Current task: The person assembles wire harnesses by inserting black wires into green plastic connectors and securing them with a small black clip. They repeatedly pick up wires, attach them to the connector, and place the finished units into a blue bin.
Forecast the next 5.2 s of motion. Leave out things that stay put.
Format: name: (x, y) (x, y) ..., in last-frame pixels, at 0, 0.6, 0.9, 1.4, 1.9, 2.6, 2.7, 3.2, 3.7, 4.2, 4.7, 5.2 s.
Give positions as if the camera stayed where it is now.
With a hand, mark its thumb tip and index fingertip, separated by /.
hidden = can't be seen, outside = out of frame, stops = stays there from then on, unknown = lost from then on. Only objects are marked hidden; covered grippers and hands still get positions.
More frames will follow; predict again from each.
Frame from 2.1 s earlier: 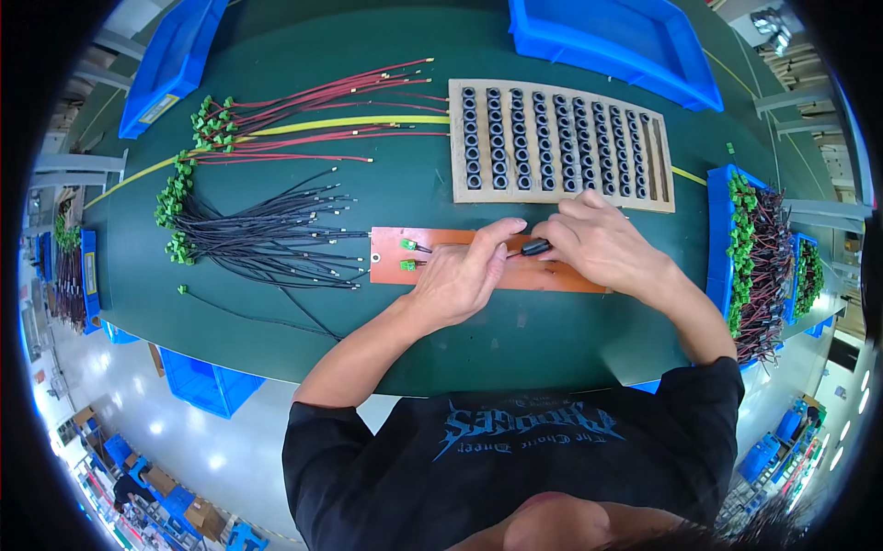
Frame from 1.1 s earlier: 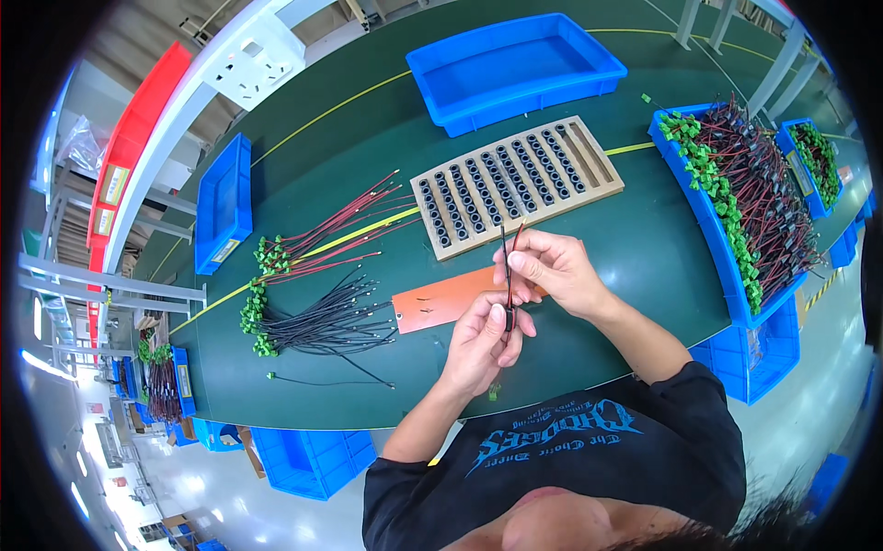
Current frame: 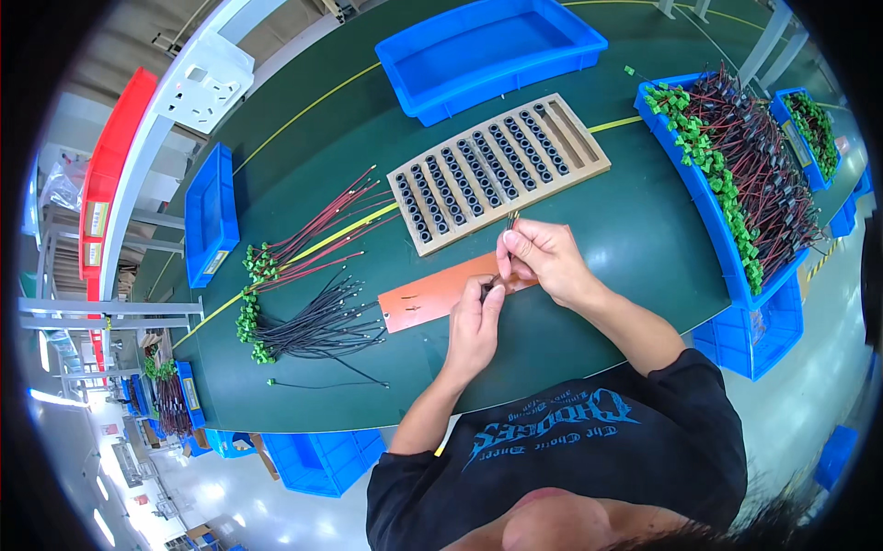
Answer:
red and black wire harness with ferrite core and green connectors: (490, 288) (506, 297) (505, 295) (765, 191) (767, 167) (768, 165) (768, 165) hidden hidden hidden hidden hidden
left hand: (502, 289)/(498, 279) (498, 301)/(519, 291) (503, 302)/(517, 296) (523, 319)/(523, 302) (530, 320)/(529, 312) (531, 323)/(529, 316) (532, 323)/(530, 316) (533, 321)/(531, 315) (534, 323)/(532, 317) (535, 323)/(535, 316) stops
right hand: (506, 233)/(501, 261) (508, 222)/(498, 245) (501, 240)/(496, 257) (772, 145)/(766, 156) (776, 127)/(784, 151) (781, 137)/(779, 137) (783, 140)/(782, 139) (751, 122)/(740, 105) (752, 123)/(747, 118) (726, 93)/(714, 78) (717, 86)/(715, 85) (690, 78)/(682, 71)

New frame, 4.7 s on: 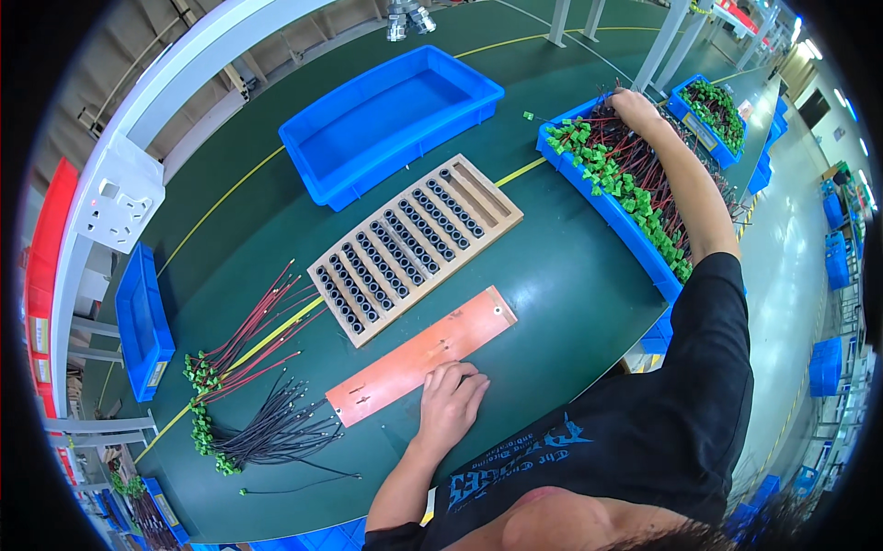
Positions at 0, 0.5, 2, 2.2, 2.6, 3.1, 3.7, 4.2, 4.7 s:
red and black wire pair with green connectors: hidden hidden hidden (252, 372) (170, 445) (364, 382) (397, 367) (411, 368) (419, 370)
black cylindrical ferrite core: (444, 175) (444, 175) (455, 166) (458, 165) (458, 164) (458, 217) (457, 317) (454, 313) (450, 346)
left hand: (485, 386)/(483, 379) (491, 384)/(489, 378) (266, 373)/(266, 367) (259, 370)/(259, 364) (161, 445)/(156, 437) (374, 378)/(374, 374) (410, 366)/(413, 362) (421, 366)/(420, 359) (423, 366)/(426, 357)
right hand: (619, 107)/(616, 106) (591, 108)/(583, 102) (458, 163)/(457, 152) (458, 165)/(457, 154) (457, 164)/(454, 151) (444, 297)/(419, 281) (458, 317)/(442, 302) (463, 303)/(448, 297) (450, 325)/(421, 331)

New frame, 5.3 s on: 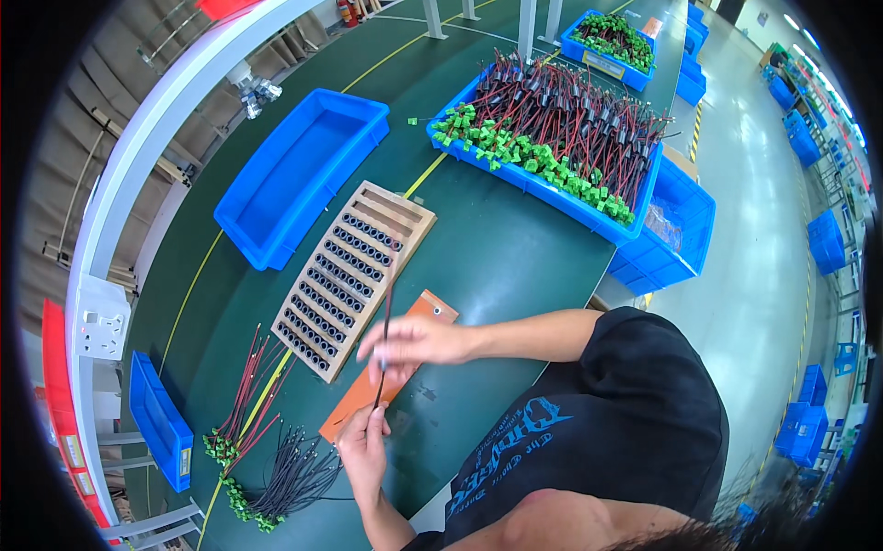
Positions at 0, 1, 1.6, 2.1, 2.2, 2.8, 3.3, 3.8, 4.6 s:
red and black wire pair with green connectors: (381, 379) (390, 362) (381, 379) (383, 377) (382, 380) (381, 375) (382, 380) (382, 379) (370, 373)
black cylindrical ferrite core: (382, 364) (381, 379) (374, 392) (377, 387) (378, 384) (379, 379) (377, 388) (374, 390) (373, 383)
left hand: (382, 412)/(385, 407) (356, 424)/(341, 410) (340, 431)/(313, 416) (341, 427)/(322, 416) (344, 424)/(329, 415) (377, 433)/(363, 423) (352, 436)/(344, 425) (344, 434)/(338, 425) (369, 433)/(363, 416)
right hand: (381, 357)/(373, 375) (380, 373)/(368, 376) (375, 386)/(366, 389) (380, 380)/(373, 382) (379, 377)/(371, 379) (377, 372)/(370, 374) (378, 383)/(369, 381) (377, 385)/(368, 385) (376, 392)/(363, 386)

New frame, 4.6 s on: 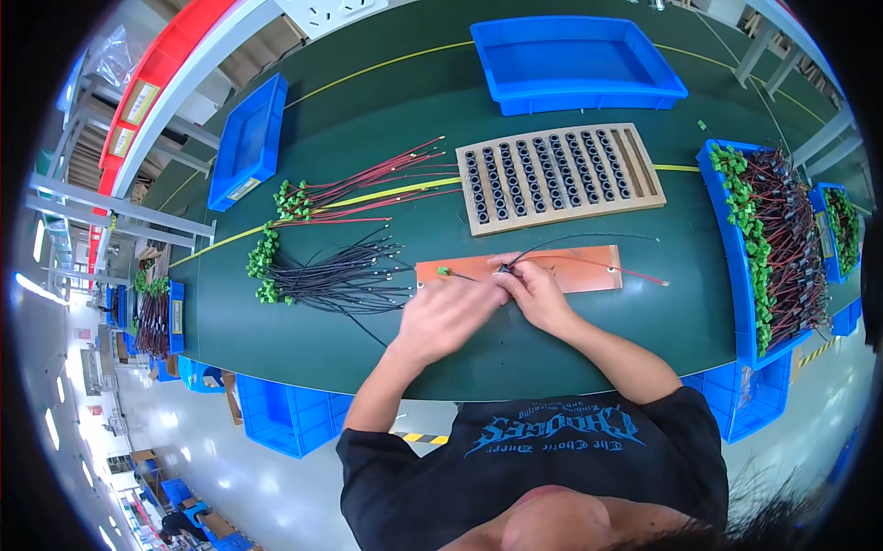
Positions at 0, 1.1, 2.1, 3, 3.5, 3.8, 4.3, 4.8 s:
black cylindrical ferrite core: (504, 270) (510, 274) (539, 246) (539, 252) (535, 249) (531, 249) (531, 251) (531, 256)
left hand: (470, 306)/(484, 289) (493, 249)/(497, 238) (495, 247)/(493, 241) (513, 267)/(514, 267) (513, 259)/(510, 257) (510, 260)/(507, 255) (513, 263)/(508, 259) (520, 269)/(513, 270)
right hand: (499, 279)/(491, 265) (505, 277)/(497, 269) (542, 240)/(538, 233) (543, 245)/(539, 239) (542, 254)/(540, 239) (544, 248)/(539, 232) (546, 248)/(541, 237) (545, 250)/(537, 239)

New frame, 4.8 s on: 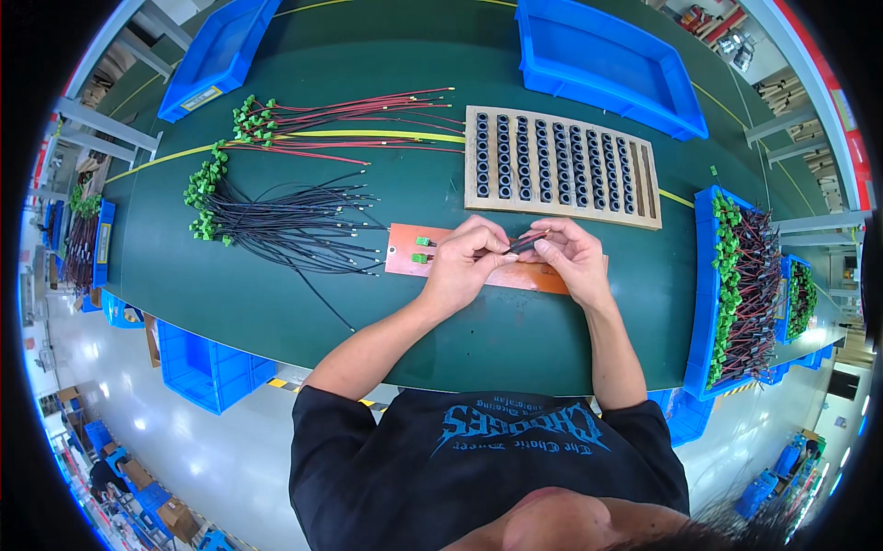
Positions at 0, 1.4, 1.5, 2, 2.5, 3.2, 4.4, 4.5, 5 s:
red and black wire pair with green connectors: (513, 248) (501, 259) (511, 256) (521, 256) (520, 258) (518, 259) (512, 261) stops
black cylindrical ferrite core: (523, 245) (508, 260) (515, 256) (525, 254) (525, 254) (525, 254) (512, 259) stops
left hand: (507, 256)/(500, 255) (514, 270)/(514, 250) (518, 261)/(521, 244) (523, 254)/(522, 253) (523, 253)/(525, 255) (524, 252)/(523, 254) (494, 263)/(503, 247) (493, 270)/(504, 253) (498, 272)/(503, 263)
right hand: (540, 242)/(533, 228) (544, 249)/(537, 250) (547, 250)/(536, 250) (550, 247)/(535, 241) (544, 250)/(530, 239) (545, 248)/(530, 245) (539, 249)/(538, 254) (539, 248)/(538, 254) (538, 262)/(538, 263)

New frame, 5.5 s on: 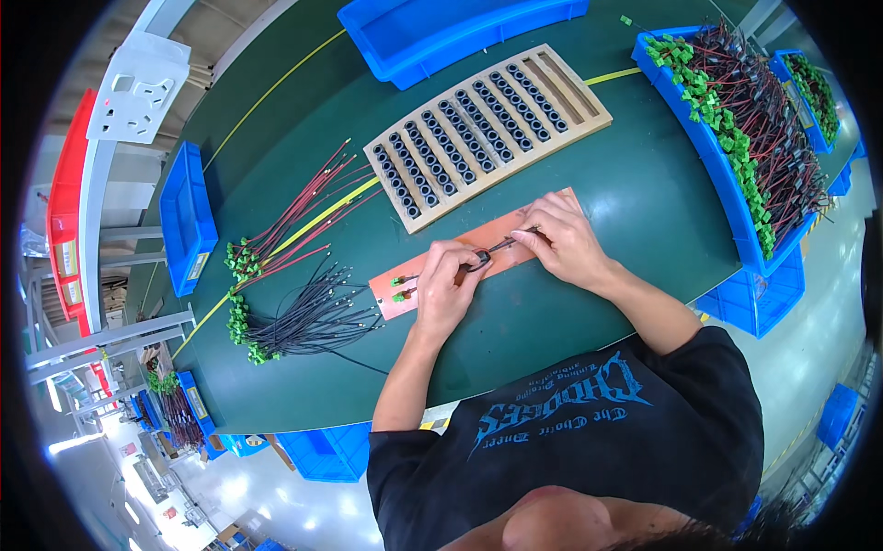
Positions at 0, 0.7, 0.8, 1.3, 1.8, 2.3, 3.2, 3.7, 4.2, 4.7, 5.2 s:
red and black wire pair with green connectors: (481, 258) (484, 253) (485, 253) (488, 248) (490, 249) (494, 248) (494, 246) (484, 241) (449, 191) (484, 200) (454, 217)
black cylindrical ferrite core: (480, 258) (483, 254) (483, 254) (487, 250) (490, 250) (496, 248) (494, 248) (479, 246) (447, 188) (486, 205) (458, 227)
left hand: (487, 265)/(474, 259) (482, 262)/(476, 257) (481, 262)/(477, 257) (485, 259)/(480, 251) (493, 256)/(481, 234) (501, 253)/(500, 224) (488, 239)/(485, 221) (487, 249)/(497, 233) (422, 191)/(463, 217) (474, 207)/(498, 197) (461, 232)/(467, 217)
right hand: (520, 233)/(529, 230) (530, 229)/(539, 226) (531, 229)/(539, 226) (538, 226)/(546, 224) (542, 222)/(550, 219) (544, 215)/(553, 213) (540, 208)/(552, 210) (524, 196)/(516, 201) (460, 85)/(434, 120) (447, 94)/(439, 127) (437, 122)/(420, 154)

